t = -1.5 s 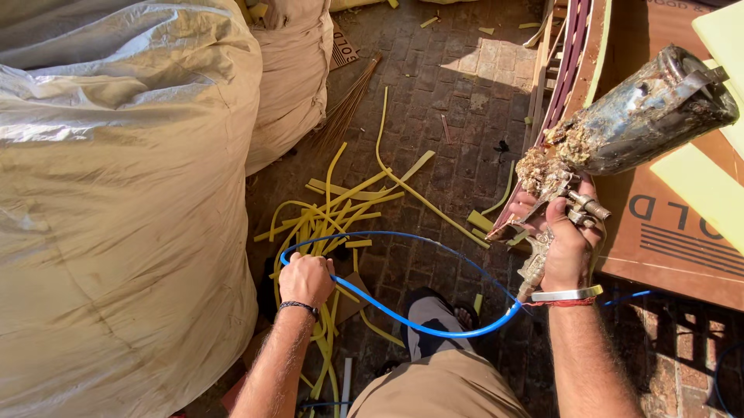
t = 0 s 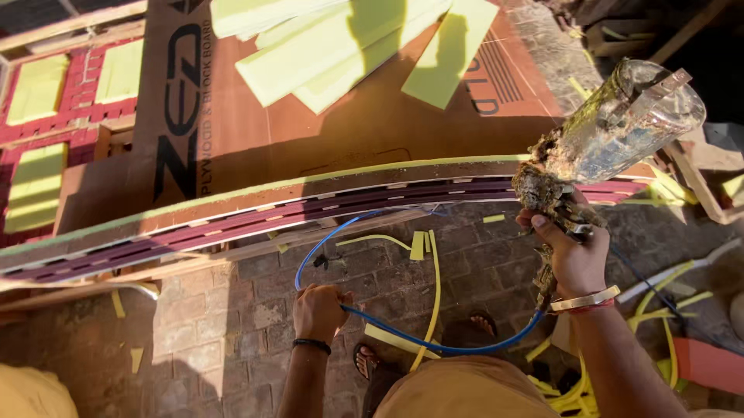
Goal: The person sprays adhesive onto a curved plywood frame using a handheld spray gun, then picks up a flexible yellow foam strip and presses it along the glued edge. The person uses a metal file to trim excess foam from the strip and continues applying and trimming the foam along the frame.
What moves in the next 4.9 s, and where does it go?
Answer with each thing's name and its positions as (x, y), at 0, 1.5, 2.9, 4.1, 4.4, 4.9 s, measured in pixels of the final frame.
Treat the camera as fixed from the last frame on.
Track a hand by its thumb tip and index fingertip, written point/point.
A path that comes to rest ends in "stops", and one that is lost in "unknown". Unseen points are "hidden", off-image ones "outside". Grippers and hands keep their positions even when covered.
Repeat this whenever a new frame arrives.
glue-crusted spray gun with metal canister: (587, 157) outside (665, 370) (290, 386) (190, 388) (64, 368)
blue air hose: (401, 334) (408, 354) (390, 401) outside outside outside
left hand: (350, 294)/(339, 301) (392, 298)/(377, 295) (363, 349)/(344, 349) (146, 377)/(129, 379) (71, 411)/(54, 417) outside
right hand: (538, 217)/(543, 194) (627, 403)/(663, 397) (590, 391)/(608, 376) (242, 409)/(267, 386) outside/(171, 403) (35, 417)/(51, 401)

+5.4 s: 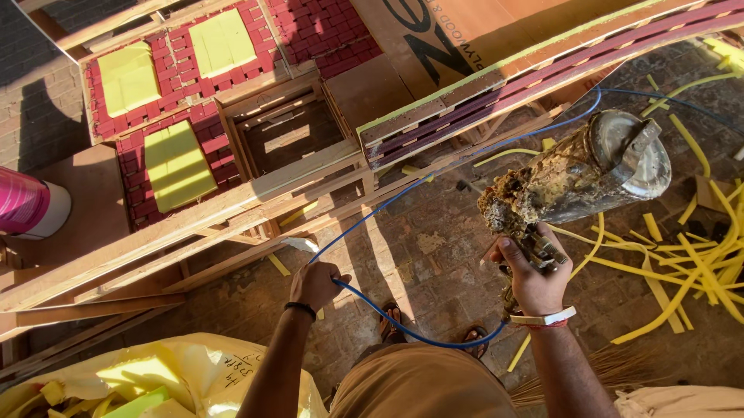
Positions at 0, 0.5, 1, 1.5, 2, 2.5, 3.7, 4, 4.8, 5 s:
glue-crusted spray gun with metal canister: (556, 192) (661, 180) outside outside outside outside outside outside outside outside
blue air hose: (378, 310) (416, 288) (506, 252) (560, 210) (618, 170) (691, 156) (737, 170) (733, 176) (704, 176) (702, 180)
left hand: (349, 278)/(336, 285) (389, 259)/(371, 265) (471, 224)/(455, 230) (531, 181)/(515, 186) (591, 138)/(573, 143) (659, 136)/(640, 137) (715, 148)/(686, 140) (708, 152)/(682, 141) (677, 158)/(656, 145) (676, 162)/(654, 147)
right hand: (506, 239)/(514, 233) (593, 224)/(603, 215) (714, 157)/(727, 141) outside outside outside outside outside outside outside

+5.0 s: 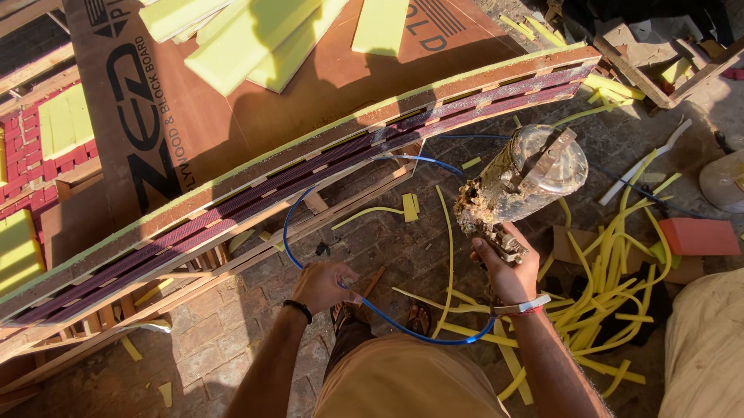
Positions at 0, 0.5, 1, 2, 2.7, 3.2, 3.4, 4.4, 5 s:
glue-crusted spray gun with metal canister: (511, 192) (531, 187) (457, 227) (359, 277) (352, 266) (318, 276) (309, 279) (265, 288) (190, 359)
blue air hose: (389, 320) (382, 325) (320, 353) (251, 399) (254, 397) (235, 400) (234, 412) outside outside
left hand: (360, 302)/(352, 280) (349, 313)/(340, 294) (286, 342)/(284, 320) (217, 380)/(218, 356) (220, 377)/(221, 351) (203, 386)/(202, 361) (201, 394)/(200, 367) outside/(168, 407) outside/(105, 417)
right hand: (475, 241)/(481, 230) (487, 236)/(500, 221) (410, 276)/(420, 262) (322, 326)/(338, 307) (321, 321)/(336, 301) (288, 328)/(297, 319) (287, 332)/(299, 315) (250, 344)/(257, 333) (162, 405)/(180, 384)

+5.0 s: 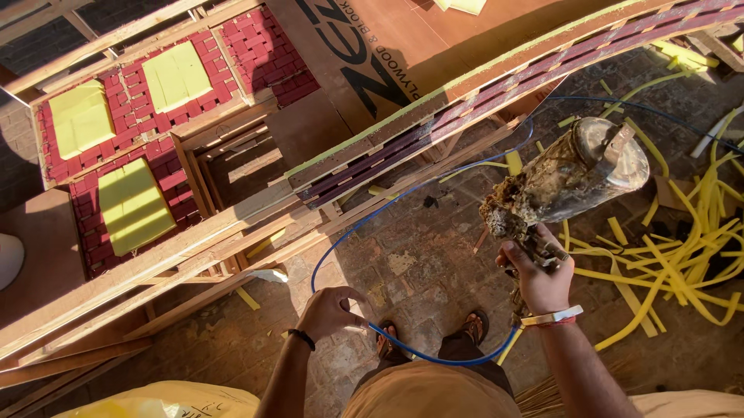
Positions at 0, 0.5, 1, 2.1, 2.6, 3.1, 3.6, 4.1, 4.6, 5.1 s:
glue-crusted spray gun with metal canister: (549, 192) (491, 217) (480, 231) (522, 212) (557, 185) outside outside outside outside outside
blue air hose: (395, 341) (371, 361) (367, 365) (405, 356) (418, 338) (518, 284) (608, 206) (693, 161) outside outside
left hand: (364, 327)/(359, 302) (341, 342)/(340, 314) (344, 346)/(344, 317) (374, 337)/(370, 308) (388, 329)/(380, 302) (481, 263)/(472, 246) (583, 176)/(573, 165) (671, 130)/(664, 118) outside outside
right hand: (509, 242)/(514, 227) (457, 276)/(462, 266) (449, 286)/(454, 277) (493, 266)/(497, 258) (518, 240)/(522, 230) (722, 190)/(739, 171) outside outside outside outside

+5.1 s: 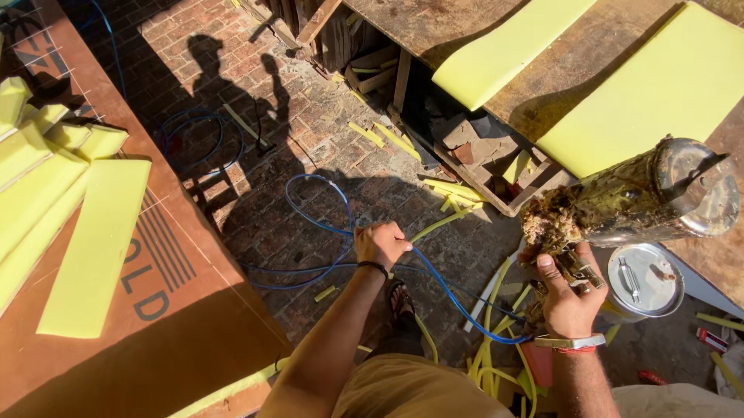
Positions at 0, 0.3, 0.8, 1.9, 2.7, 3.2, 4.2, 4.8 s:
glue-crusted spray gun with metal canister: (604, 211) (511, 45) outside outside outside stops
blue air hose: (442, 284) (381, 148) outside outside outside stops
long flexible yellow foam strip: (509, 49) (509, 49) (509, 49) (509, 49) (509, 49) (509, 49) (509, 49) (512, 75)
left hand: (413, 245)/(402, 240) (344, 138)/(334, 140) (263, 25)/(253, 24) outside outside outside (377, 89)/(376, 112) (450, 139)/(447, 152)
right hand: (544, 256)/(558, 235) (471, 97)/(487, 81) outside outside outside outside (305, 150)/(356, 136) (410, 212)/(422, 202)

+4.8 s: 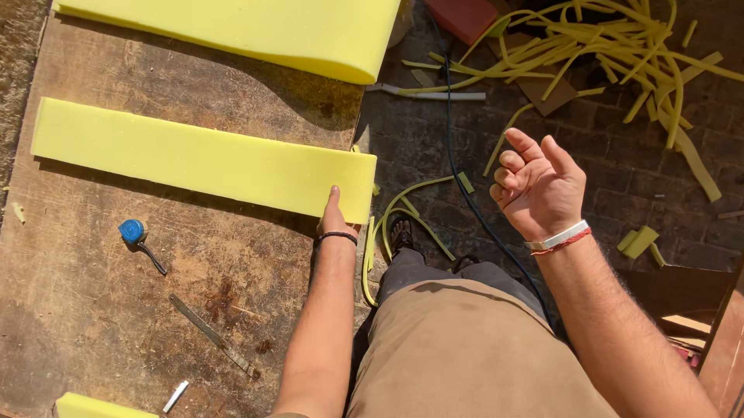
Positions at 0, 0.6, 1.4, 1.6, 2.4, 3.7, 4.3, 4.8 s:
long flexible yellow foam strip: (207, 159) (257, 178) (276, 57) outside (743, 21) outside outside outside
left hand: (334, 183)/(341, 182) (326, 198)/(305, 214) (382, 101)/(349, 81) (632, 77)/(639, 11) (540, 98)/(556, 65) outside outside outside
right hand: (547, 137)/(512, 135) (499, 92)/(479, 99) (624, 80)/(593, 85) (706, 55)/(636, 49) outside outside outside outside

